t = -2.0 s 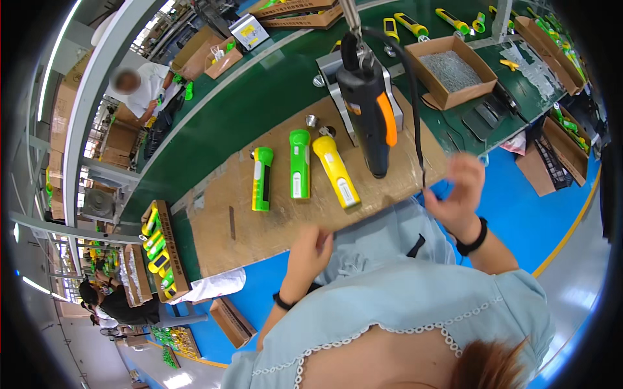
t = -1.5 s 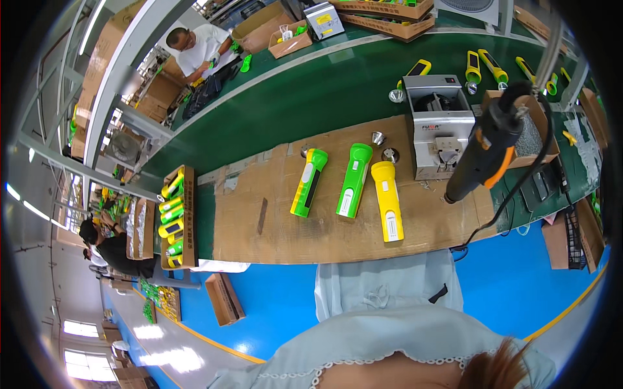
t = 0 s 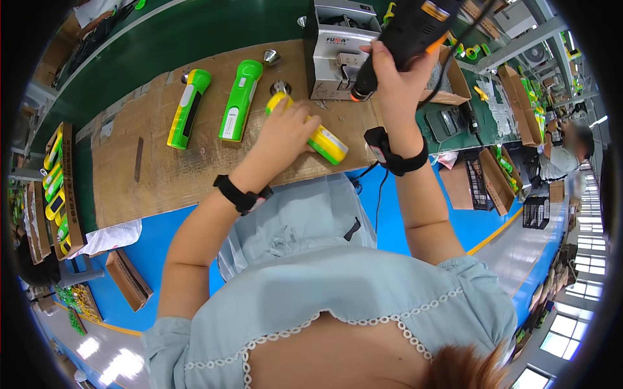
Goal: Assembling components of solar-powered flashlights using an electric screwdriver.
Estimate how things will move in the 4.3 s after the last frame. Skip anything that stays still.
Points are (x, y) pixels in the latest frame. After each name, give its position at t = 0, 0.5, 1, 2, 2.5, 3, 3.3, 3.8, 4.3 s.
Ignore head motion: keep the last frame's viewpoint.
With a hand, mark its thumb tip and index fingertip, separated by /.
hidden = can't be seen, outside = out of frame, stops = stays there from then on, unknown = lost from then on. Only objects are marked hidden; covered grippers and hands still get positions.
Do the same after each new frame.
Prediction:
black and orange electric screwdriver: (407, 39) (413, 24) (401, 38) (394, 16) (403, 69) (385, 67) (385, 65) (384, 62) (418, 29)
yellow flashlight with green solar-panel side: (308, 130) (308, 131) (300, 155) (304, 155) (303, 154) (304, 152) (304, 151) (305, 147) (298, 153)
left hand: (311, 141)/(311, 123) (303, 133)/(289, 113) (294, 168)/(285, 140) (297, 167)/(289, 141) (296, 165)/(286, 141) (296, 167)/(286, 140) (297, 165)/(286, 138) (296, 165)/(284, 140) (293, 170)/(280, 143)
right hand: (373, 44)/(396, 29) (464, 34)/(386, 10) (441, 64)/(384, 21) (410, 12)/(389, 8) (424, 77)/(399, 53) (393, 71)/(379, 57) unknown

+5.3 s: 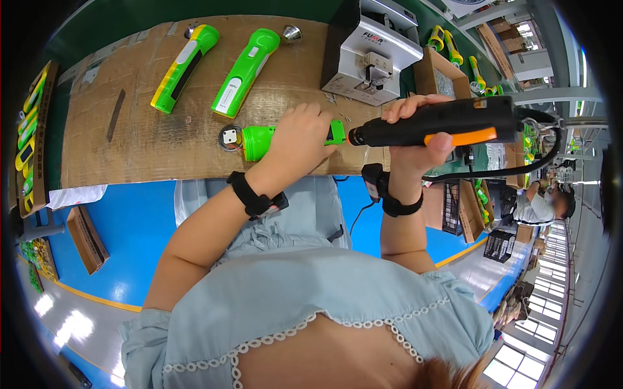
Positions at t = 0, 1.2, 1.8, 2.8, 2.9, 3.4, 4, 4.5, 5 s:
black and orange electric screwdriver: (438, 123) (454, 44) (384, 83) (350, 60) (349, 62) (467, 117) (454, 36) (448, 121) (388, 125)
left hand: (331, 146)/(330, 122) (283, 147)/(276, 116) (287, 157)/(282, 130) (286, 155)/(281, 127) (287, 156)/(281, 127) (286, 159)/(281, 130) (282, 158)/(277, 129) (288, 154)/(283, 126) (289, 155)/(284, 125)
right hand: (442, 141)/(428, 97) (458, 19)/(449, 22) (406, 100)/(360, 41) (354, 65)/(328, 40) (351, 67)/(325, 44) (536, 178)/(497, 69) (455, 25)/(439, 17) (505, 164)/(447, 79) (406, 161)/(372, 80)

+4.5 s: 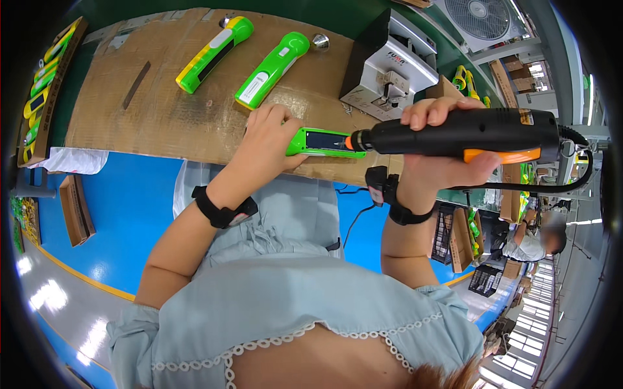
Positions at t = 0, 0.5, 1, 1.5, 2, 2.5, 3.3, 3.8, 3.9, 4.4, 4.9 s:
black and orange electric screwdriver: (458, 136) (408, 130) (393, 122) (510, 190) (457, 142) (509, 129) (478, 137) (462, 138) (455, 131) (427, 111) (495, 139)
yellow flashlight with green solar-panel side: (311, 142) (302, 142) (300, 143) (305, 145) (344, 5) (369, 14) stops
green flashlight with yellow solar-panel side: (272, 70) (272, 70) (272, 70) (272, 70) (272, 70) (272, 70) (298, 168) (294, 140) stops
left hand: (299, 156)/(300, 127) (300, 157)/(301, 127) (293, 160)/(299, 129) (274, 172)/(275, 140) (319, 23)/(309, 6) (278, 77)/(278, 59) (302, 184)/(305, 159) (311, 118)/(296, 123) (312, 118)/(298, 123) (318, 121)/(303, 123) (317, 120)/(299, 123)
right hand: (505, 178)/(460, 100) (425, 158)/(397, 92) (385, 142)/(371, 94) (518, 244)/(493, 147) (437, 143)/(444, 123) (512, 135)/(498, 102) (478, 151)/(451, 104) (459, 157)/(445, 111) (454, 150)/(436, 105) (406, 113)/(402, 95) (501, 139)/(489, 106)

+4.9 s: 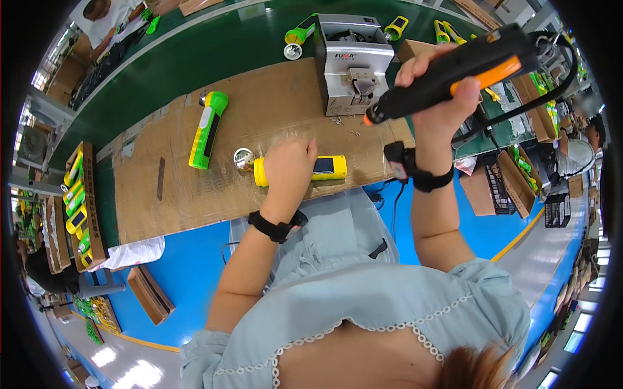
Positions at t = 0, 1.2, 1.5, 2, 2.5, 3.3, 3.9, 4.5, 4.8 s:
black and orange electric screwdriver: (453, 76) (423, 127) (418, 123) (397, 126) (433, 99) (419, 28) (365, 85) (317, 80) (311, 81)
green flashlight with yellow solar-panel side: (300, 170) (296, 172) (294, 173) (296, 170) (295, 172) (301, 168) (311, 165) stops
right hand: (455, 73)/(429, 48) (424, 150)/(403, 105) (417, 143)/(398, 102) (368, 145)/(376, 113) (414, 126)/(400, 83) (401, 16)/(400, 15) (362, 96)/(336, 69) (298, 97)/(292, 82) (291, 101)/(287, 87)

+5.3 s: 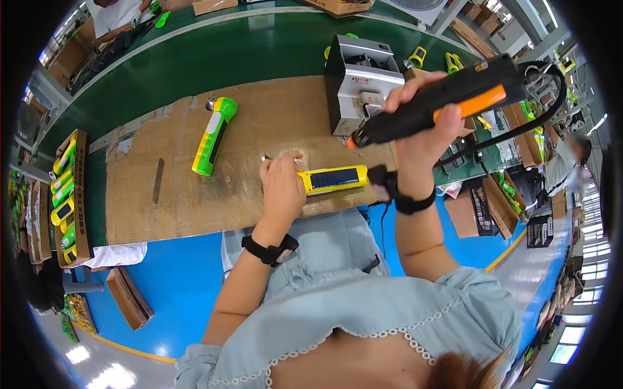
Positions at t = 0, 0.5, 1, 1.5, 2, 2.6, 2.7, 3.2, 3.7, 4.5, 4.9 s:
black and orange electric screwdriver: (440, 103) (422, 62) (405, 140) (377, 142) (371, 136) (366, 136) (364, 138) (382, 142) (371, 146) (355, 140) (436, 127)
green flashlight with yellow solar-panel side: (321, 182) (322, 182) (314, 186) (304, 186) (303, 187) (303, 186) (303, 184) (307, 182) (304, 185) stops
left hand: (290, 173)/(299, 157) (293, 176)/(299, 163) (291, 172)/(290, 156) (292, 171)/(287, 155) (293, 171)/(291, 158) (300, 174)/(297, 162) (305, 180)/(303, 166) (301, 182)/(307, 168) (301, 182)/(305, 169) (304, 184)/(303, 166) (291, 204)/(278, 179)
right hand: (447, 104)/(424, 77) (410, 47)/(413, 50) (424, 153)/(386, 116) (377, 150)/(361, 125) (374, 138)/(356, 116) (362, 142)/(348, 117) (359, 144)/(346, 119) (386, 157)/(367, 115) (372, 163)/(359, 120) (321, 163)/(333, 136) (464, 152)/(416, 100)

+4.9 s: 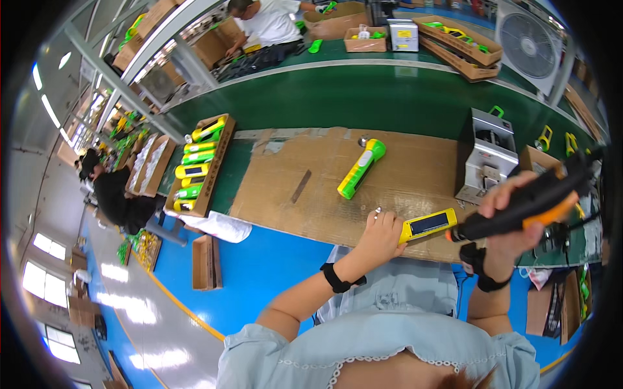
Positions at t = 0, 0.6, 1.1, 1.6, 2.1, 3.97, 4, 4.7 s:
black and orange electric screwdriver: (521, 206) (536, 198) (538, 157) (529, 196) (518, 206) (532, 153) stops
green flashlight with yellow solar-panel side: (419, 229) (454, 124) stops
yellow flashlight with green solar-panel side: (361, 169) (361, 169) (387, 215) (417, 231) (417, 240) (418, 239) (418, 239) (423, 236)
left hand: (403, 244)/(401, 221) (403, 160)/(390, 144) (398, 247)/(394, 215) (435, 245)/(432, 227) (431, 251)/(433, 242) (432, 253)/(433, 242) (433, 253)/(434, 242) (441, 247)/(440, 238)
right hand: (532, 228)/(514, 182) (527, 204)/(528, 183) (530, 143)/(531, 142) (533, 193)/(521, 176) (517, 213)/(508, 186) (528, 145)/(530, 139) (526, 141)/(526, 136) (527, 140)/(532, 139)

